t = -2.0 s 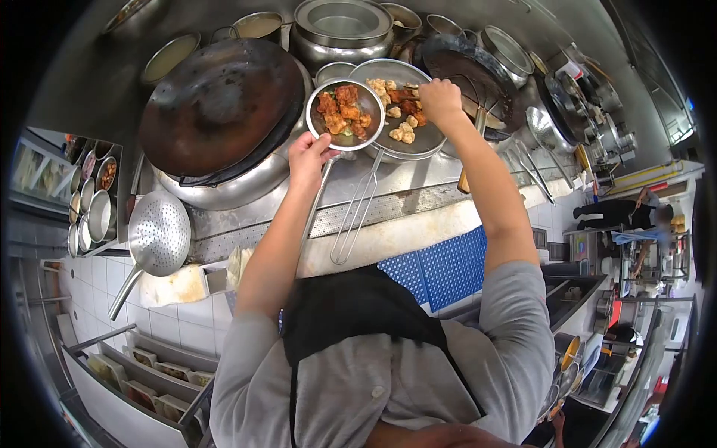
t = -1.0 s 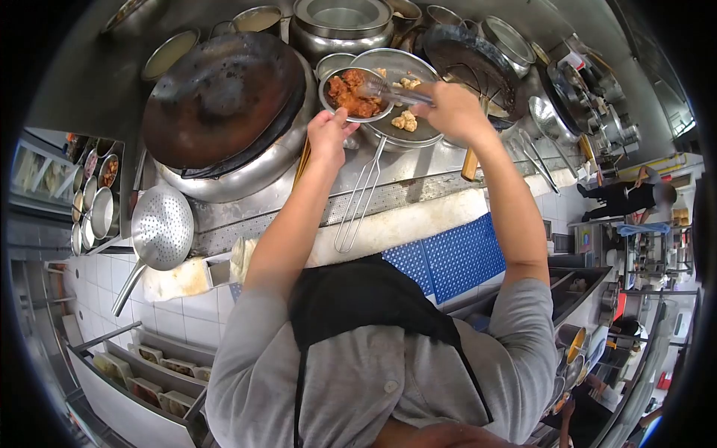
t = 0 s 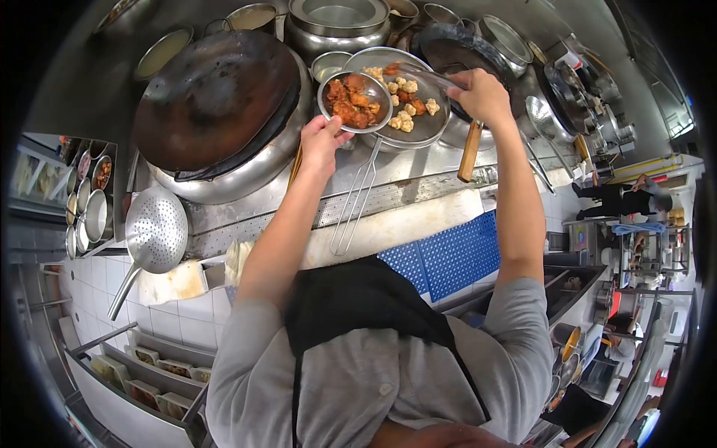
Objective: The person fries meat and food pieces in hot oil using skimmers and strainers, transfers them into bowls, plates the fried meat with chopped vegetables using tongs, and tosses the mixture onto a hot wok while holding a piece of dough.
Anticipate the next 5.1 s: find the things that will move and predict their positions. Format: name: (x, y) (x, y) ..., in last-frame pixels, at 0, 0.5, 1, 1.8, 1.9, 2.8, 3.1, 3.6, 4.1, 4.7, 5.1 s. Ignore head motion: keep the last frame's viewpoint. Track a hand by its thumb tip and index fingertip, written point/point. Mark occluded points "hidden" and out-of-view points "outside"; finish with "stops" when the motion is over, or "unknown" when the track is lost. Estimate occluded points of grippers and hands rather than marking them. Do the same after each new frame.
steel bowl of reddish fried meat: (354, 102) (351, 95) (344, 99) (347, 99) (342, 98) (352, 99) (346, 103) (356, 117) (433, 158) (512, 342) (481, 394)
metal tongs: (431, 77) (436, 101) (423, 96) (414, 95) (424, 89) (433, 114) (436, 112) (404, 104) (486, 165) (523, 366) (484, 427)
left hand: (337, 116)/(339, 123) (332, 114)/(331, 124) (324, 116)/(323, 129) (330, 116)/(329, 128) (326, 117)/(327, 128) (334, 114)/(332, 126) (329, 118)/(327, 130) (335, 126)/(335, 133) (393, 158)/(398, 163) (502, 325)/(499, 326) (483, 380)/(480, 380)
right hand: (451, 92)/(454, 82) (458, 109)/(460, 105) (435, 104)/(443, 99) (435, 97)/(436, 96) (445, 95)/(445, 92) (449, 126)/(450, 122) (455, 124)/(458, 118) (440, 121)/(432, 99) (489, 200)/(502, 182) (510, 374)/(516, 371) (474, 423)/(472, 425)

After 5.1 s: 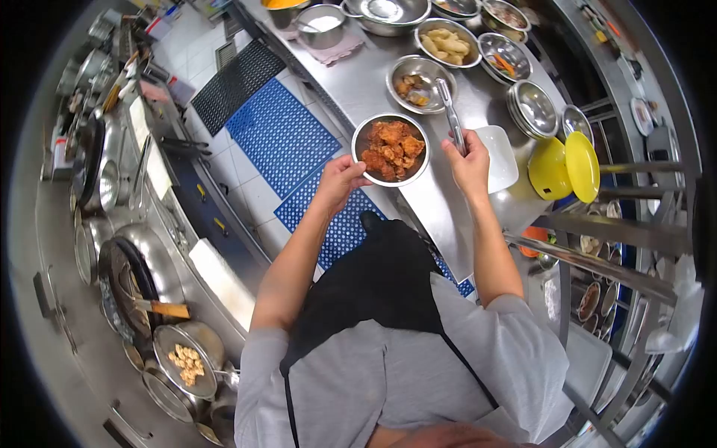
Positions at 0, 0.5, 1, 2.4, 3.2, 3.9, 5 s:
steel bowl of reddish fried meat: (390, 149) (417, 142) (417, 142) (417, 142) (417, 142) (417, 142) hidden
metal tongs: (451, 115) (444, 69) (250, 169) (210, 97) outside outside hidden
mesh strainer with wire handle: (186, 361) (186, 361) (186, 361) (136, 145) outside outside (95, 142)
small pale fried nuggets: (186, 363) (186, 363) (186, 363) (121, 158) outside outside hidden
left hand: (363, 162)/(365, 166) (360, 175)/(361, 159) (215, 385)/(207, 390) (183, 259)/(184, 244) (292, 18)/(294, 13) (286, 5)/outside (157, 211)/(154, 193)
right hand: (444, 143)/(452, 137) (446, 91)/(461, 82) (273, 186)/(274, 175) (226, 110)/(239, 102) outside outside (211, 208)/(205, 204)

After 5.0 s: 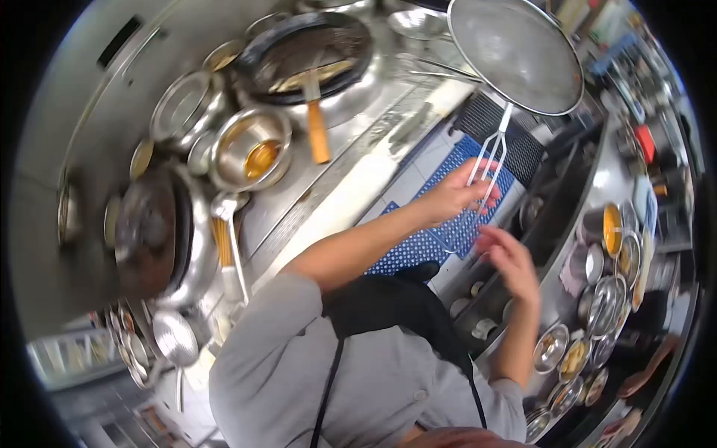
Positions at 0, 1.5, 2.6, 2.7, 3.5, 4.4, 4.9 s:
mesh strainer with wire handle: (516, 54) (206, 158) (211, 153) (210, 152) (172, 119) (210, 133) (232, 154)
wire skimmer with wooden handle: (308, 69) (312, 39) (287, 49) (282, 51) (270, 72) (217, 90) (218, 104)
pale fried strips: (310, 78) (310, 78) (289, 52) (284, 55) (273, 70) (220, 98) (229, 149)
left hand: (490, 185)/(495, 167) (243, 246)/(246, 233) (243, 244)/(246, 232) (242, 242)/(245, 230) (203, 206)/(204, 196) (236, 238)/(237, 225) (259, 249)/(262, 240)
right hand: (491, 250)/(486, 232) (334, 67)/(333, 70) (309, 70)/(307, 74) (308, 76)/(308, 79) (309, 96)/(304, 100) (283, 152)/(278, 138) (297, 179)/(293, 145)

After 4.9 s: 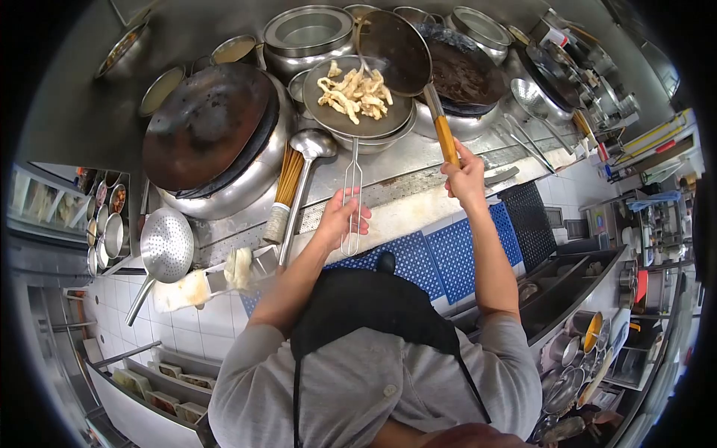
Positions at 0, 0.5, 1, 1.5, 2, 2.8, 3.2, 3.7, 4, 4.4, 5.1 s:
wire skimmer with wooden handle: (393, 53) (461, 46) (434, 60) (438, 70) (449, 65) stops
steel bowl for pale battered pieces: hidden hidden hidden hidden (526, 422) (526, 422) (526, 423) (517, 437) (534, 408) (485, 244) (372, 117)
pale battered chunks: hidden hidden hidden hidden (526, 422) (526, 422) (526, 422) (517, 435) (535, 405) (484, 244) (368, 122)
left hand: (355, 197)/(358, 191) (340, 205)/(337, 193) (344, 221)/(324, 187) (402, 182)/(403, 170) (446, 261)/(444, 262) (467, 298)/(468, 295) (480, 299)/(481, 294) (475, 301)/(475, 297) (475, 308)/(476, 308) (448, 242)/(449, 246) (334, 143)/(339, 144)
right hand: (446, 166)/(453, 138) (488, 129)/(485, 117) (463, 101)/(460, 102) (475, 108)/(460, 110) (485, 319)/(481, 315) (496, 436)/(492, 434) (513, 429)/(509, 428) outside/(497, 446) (516, 430)/(514, 429) (509, 271)/(508, 285) (456, 90)/(450, 89)

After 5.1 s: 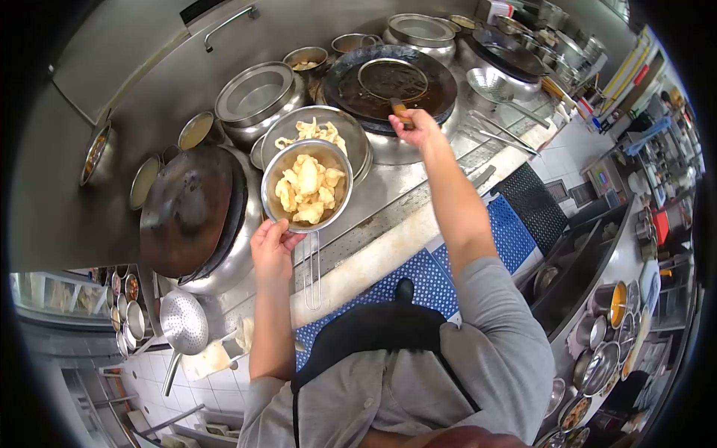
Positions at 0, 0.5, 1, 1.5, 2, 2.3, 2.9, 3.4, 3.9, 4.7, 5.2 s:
wire skimmer with wooden handle: (392, 81) (395, 83) (475, 58) (494, 73) (407, 74) (403, 85) (391, 72) (398, 95) stops
steel bowl for pale battered pieces: (307, 186) (297, 187) (307, 173) (354, 132) (386, 63) (380, 40) (271, 181) (406, 223) (530, 346) (562, 374) (562, 374)
steel bowl with a few food bits: (555, 396) (555, 396) (555, 396) (555, 396) (555, 396) (555, 396) (555, 396) (555, 396) (549, 399) (541, 352) (480, 312)
pale battered chunks: (308, 188) (298, 190) (303, 178) (345, 138) (378, 65) (412, 84) (391, 101) hidden hidden hidden hidden
left hand: (283, 219)/(288, 218) (275, 218)/(280, 217) (281, 208)/(280, 205) (318, 158)/(319, 158) (364, 72)/(361, 74) (358, 51)/(354, 48) (249, 216)/(250, 218) (346, 225)/(350, 224) (519, 334)/(516, 336) (536, 339)/(532, 343) (445, 303)/(440, 306)
right hand: (401, 112)/(396, 112) (444, 123)/(437, 124) (495, 136)/(495, 127) (498, 154)/(504, 137) (455, 145)/(451, 137) (453, 146)/(447, 145) (424, 157)/(429, 137) (432, 249)/(441, 233) (547, 416)/(546, 421) (553, 366)/(558, 363) (513, 324)/(502, 325)

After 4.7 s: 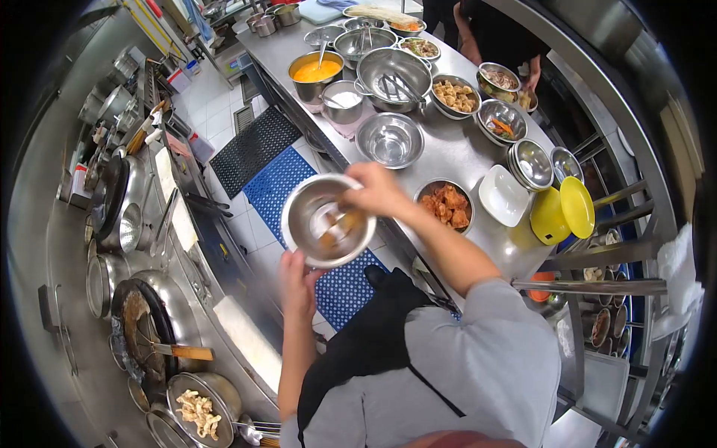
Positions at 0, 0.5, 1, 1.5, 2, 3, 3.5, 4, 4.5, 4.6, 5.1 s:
mesh strainer with wire handle: (201, 411) (201, 411) (201, 411) (201, 411) (201, 411) (200, 409) (195, 426) (171, 189) (299, 32) (310, 29) (329, 25)
steel bowl with a few food bits: (328, 220) (270, 326) (440, 282) (472, 258) stops
pale fried strips: (199, 412) (199, 412) (199, 412) (199, 412) (199, 412) (199, 411) (193, 429) (165, 193) (297, 31) (307, 28) (342, 32)
left hand: (297, 252)/(307, 249) (265, 363)/(267, 369) (413, 286)/(413, 291) (384, 279)/(391, 274) (283, 347)/(284, 340) (261, 420)/(257, 411) (286, 400)/(290, 388) (311, 350)/(315, 344) (306, 341)/(309, 335) stops
right hand: (345, 199)/(345, 187) (267, 306)/(278, 306) (451, 241)/(453, 239) (430, 222)/(428, 215) (335, 256)/(338, 249) (277, 414)/(280, 414) (282, 419)/(287, 417) (297, 280)/(297, 286) (327, 109)/(319, 116) (331, 96)/(322, 104) (337, 79)/(328, 82)

